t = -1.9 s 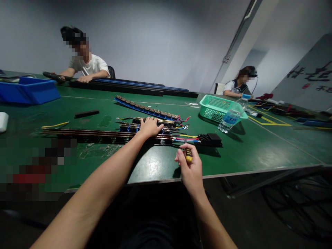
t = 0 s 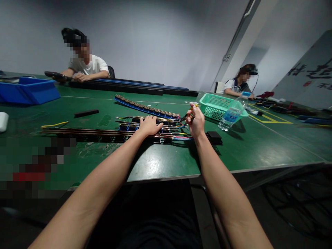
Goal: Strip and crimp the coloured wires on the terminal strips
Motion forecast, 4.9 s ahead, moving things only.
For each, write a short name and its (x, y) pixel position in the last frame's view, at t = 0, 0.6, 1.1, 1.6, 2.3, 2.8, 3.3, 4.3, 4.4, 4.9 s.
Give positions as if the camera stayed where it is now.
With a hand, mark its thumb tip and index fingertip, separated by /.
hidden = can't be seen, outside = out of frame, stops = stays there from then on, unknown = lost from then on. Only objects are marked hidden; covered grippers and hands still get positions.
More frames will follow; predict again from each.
yellow-handled pliers: (191, 113) (184, 117) (192, 113) (187, 118) (193, 134) (197, 149) (183, 153) (188, 151) (189, 151) (188, 154)
right hand: (194, 105)/(191, 105) (178, 112)/(178, 112) (189, 109)/(190, 104) (192, 109)/(185, 110) (198, 131)/(193, 120) (207, 161)/(201, 143) (175, 158)/(178, 145) (182, 146)/(185, 149) (188, 142)/(187, 147) (179, 153)/(182, 148)

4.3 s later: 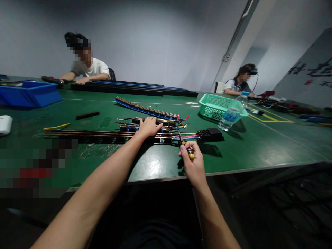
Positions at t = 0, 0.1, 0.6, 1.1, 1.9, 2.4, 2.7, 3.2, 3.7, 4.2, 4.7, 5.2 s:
yellow-handled pliers: (187, 151) (188, 150) (187, 154) (186, 125) (169, 140) (188, 122) (187, 114) (169, 129) (188, 114) (192, 116) (173, 124) (194, 116)
left hand: (162, 123)/(157, 121) (162, 123)/(158, 121) (162, 123)/(157, 120) (162, 123)/(157, 120) (162, 124)/(157, 120) (163, 124)/(157, 120) (164, 125)/(168, 123) (164, 128)/(170, 128) (166, 128)/(168, 127) (167, 128)/(167, 120) (166, 127)/(164, 121) (165, 126)/(163, 121)
right hand: (181, 146)/(184, 149) (186, 142)/(186, 147) (177, 152)/(181, 147) (185, 128)/(186, 115) (168, 144)/(163, 136) (185, 120)/(188, 112) (190, 108)/(187, 104) (165, 131)/(164, 127) (184, 113)/(187, 105) (190, 110)/(191, 107) (170, 125)/(170, 122) (187, 119)/(196, 108)

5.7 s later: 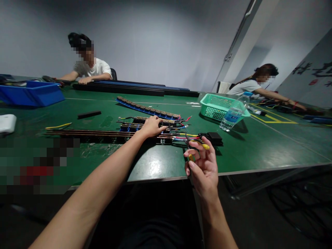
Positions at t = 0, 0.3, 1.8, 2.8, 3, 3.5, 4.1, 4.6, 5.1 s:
yellow-handled pliers: (195, 148) (191, 152) (186, 153) (181, 134) (185, 123) (181, 136) (179, 137) (201, 117) (191, 117)
left hand: (166, 127)/(163, 120) (165, 126)/(161, 122) (164, 125)/(161, 126) stops
right hand: (190, 160)/(204, 139) (189, 163)/(195, 146) (176, 146)/(181, 149) (185, 129)/(176, 123) (193, 114)/(181, 112) (180, 123)/(175, 130) (175, 125)/(172, 129) (224, 110)/(208, 113) (194, 107)/(191, 107)

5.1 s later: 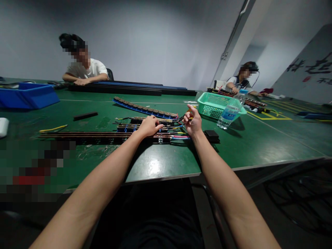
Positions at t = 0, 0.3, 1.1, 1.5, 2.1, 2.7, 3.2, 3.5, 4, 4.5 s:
yellow-handled pliers: (188, 116) (173, 122) (193, 146) (181, 150) (181, 149) (185, 150) (189, 124) (183, 118) (188, 121) (189, 121)
right hand: (191, 106)/(188, 106) (171, 121)/(169, 120) (194, 146)/(196, 132) (173, 153)/(174, 142) (172, 150)/(175, 147) (179, 147)/(181, 145) (178, 143)/(198, 108) (173, 128)/(187, 105) (182, 124)/(190, 110) (183, 127)/(188, 112)

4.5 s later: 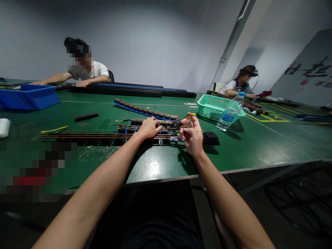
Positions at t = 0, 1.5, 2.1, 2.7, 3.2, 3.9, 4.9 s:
yellow-handled pliers: (189, 122) (191, 114) (188, 116) (202, 145) (176, 151) (183, 152) (190, 137)
right hand: (183, 129)/(188, 114) (193, 107)/(194, 107) (185, 109)/(185, 111) (214, 143)/(211, 132) (174, 156)/(171, 143) (173, 153)/(180, 150) (189, 135)/(187, 131)

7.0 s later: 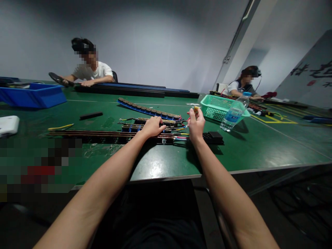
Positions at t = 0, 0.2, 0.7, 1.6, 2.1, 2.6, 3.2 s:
yellow-handled pliers: (193, 114) (198, 125) (192, 144) (182, 148) (174, 149) (189, 148) (177, 156)
black connector block with coloured wires: (213, 138) (213, 138) (213, 138) (211, 136) (211, 128) (212, 137) (212, 137)
right hand: (191, 108)/(190, 105) (199, 121)/(200, 113) (193, 145)/(195, 132) (175, 145)/(175, 149) (177, 151)/(172, 149) (198, 135)/(189, 138) (175, 152)/(176, 141)

